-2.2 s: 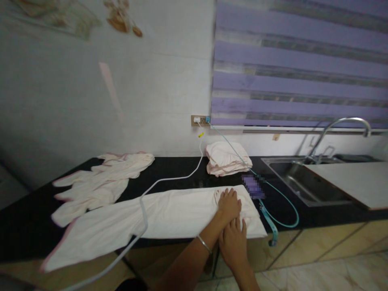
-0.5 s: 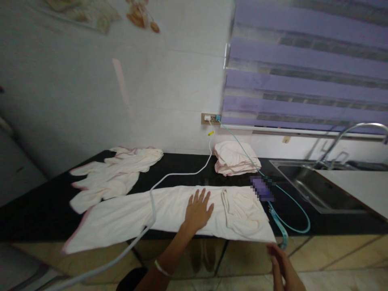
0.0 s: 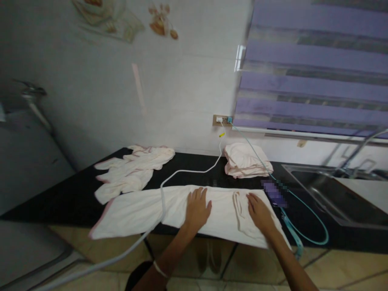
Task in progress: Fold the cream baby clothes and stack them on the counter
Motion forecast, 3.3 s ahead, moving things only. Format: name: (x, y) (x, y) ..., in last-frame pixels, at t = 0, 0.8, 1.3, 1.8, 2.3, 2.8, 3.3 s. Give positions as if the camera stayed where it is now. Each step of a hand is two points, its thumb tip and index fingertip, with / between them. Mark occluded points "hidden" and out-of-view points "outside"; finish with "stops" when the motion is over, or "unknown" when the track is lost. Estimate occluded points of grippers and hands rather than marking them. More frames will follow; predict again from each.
cream baby garment with pink trim: (185, 211) (192, 214) (190, 213) (186, 211) (184, 213) (185, 212) (189, 213)
left hand: (209, 202)/(207, 190) (147, 201)/(151, 190) (147, 206)/(152, 194) (241, 201)/(238, 188) (239, 208)/(236, 195) (239, 208)/(236, 196) (241, 211)/(245, 209)
right hand: (251, 205)/(247, 197) (249, 207)/(247, 196) (248, 207)/(247, 196) (248, 206)/(246, 195) (261, 204)/(262, 200) (265, 210)/(270, 215) (272, 201)/(271, 206)

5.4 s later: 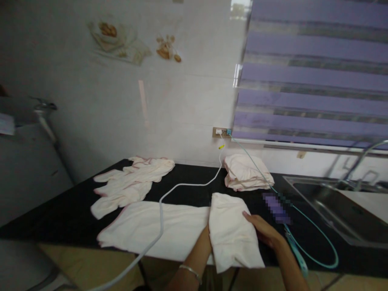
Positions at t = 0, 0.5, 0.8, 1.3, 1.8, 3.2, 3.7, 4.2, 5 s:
cream baby garment with pink trim: (191, 230) (191, 231) (191, 229) (191, 236) (186, 230) (178, 227) (179, 226) (180, 229) (205, 232)
right hand: (243, 213)/(242, 224) (244, 216)/(238, 220) (239, 215)/(236, 220) (237, 216)/(237, 220) (237, 217)/(237, 220) (243, 229)/(239, 226) (240, 221)/(238, 228) (241, 223)/(239, 227) (238, 211)/(240, 213)

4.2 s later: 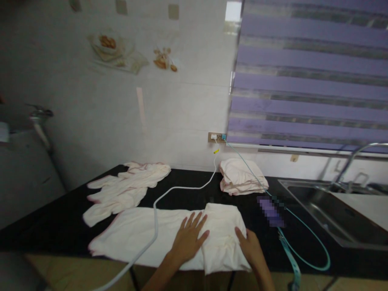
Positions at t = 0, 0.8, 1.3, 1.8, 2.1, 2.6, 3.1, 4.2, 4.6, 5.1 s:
cream baby garment with pink trim: (175, 235) (198, 237) (200, 235) (200, 237) (197, 238) (196, 235) (197, 236) (195, 235) stops
right hand: (236, 227)/(234, 232) (232, 215)/(233, 218) (218, 222)/(218, 222) (218, 216)/(218, 216) (202, 231)/(206, 229) (218, 219)/(215, 213) (216, 223)/(216, 213) (216, 222)/(217, 209) (212, 222)/(217, 210) (219, 223)/(218, 212)

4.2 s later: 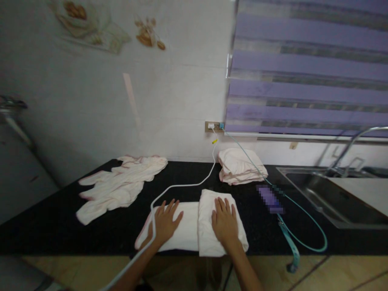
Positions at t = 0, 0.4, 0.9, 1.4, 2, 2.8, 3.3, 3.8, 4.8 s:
cream baby garment with pink trim: (195, 226) (194, 226) (193, 226) (194, 226) (213, 224) (218, 224) stops
right hand: (215, 212)/(216, 200) (212, 212)/(216, 200) (219, 214)/(218, 203) (204, 224)/(199, 212) (213, 211)/(208, 203) (241, 202)/(219, 204) (249, 189)/(261, 176) (209, 206)/(210, 198) (231, 216)/(236, 207)

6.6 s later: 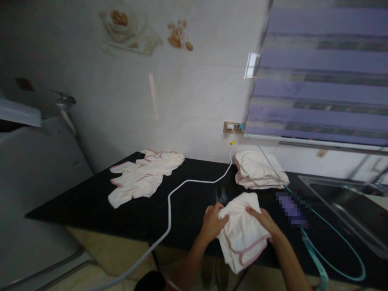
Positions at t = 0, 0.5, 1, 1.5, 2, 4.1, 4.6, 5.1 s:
cream baby garment with pink trim: (242, 230) (235, 226) (236, 229) (236, 230) (236, 230) (252, 159) (254, 158) (256, 159)
left hand: (227, 217)/(225, 211) (220, 205)/(216, 200) (223, 205)/(226, 202) (224, 208)/(226, 205) (224, 209)/(225, 206) (245, 158)/(244, 158) (247, 153)/(245, 153) unknown
right hand: (247, 209)/(245, 211) (246, 214)/(247, 211) (251, 218)/(252, 213) (252, 217)/(252, 214) (252, 217)/(252, 214) (259, 157)/(266, 158) (263, 157)/(269, 158) (268, 154)/(275, 148)

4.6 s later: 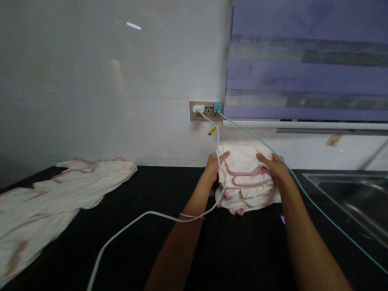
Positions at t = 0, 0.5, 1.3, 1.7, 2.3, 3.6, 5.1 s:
cream baby garment with pink trim: (244, 161) (247, 164) (253, 171) stops
cream baby garment with pink trim: (52, 206) (52, 206) (52, 206) (52, 206) (52, 206) (44, 214) (153, 264)
right hand: (256, 156)/(265, 155) (268, 153)/(279, 142) (226, 220)/(223, 214) (223, 282)/(217, 282) (223, 286)/(218, 283) (224, 284)/(219, 285) (227, 278)/(221, 277)

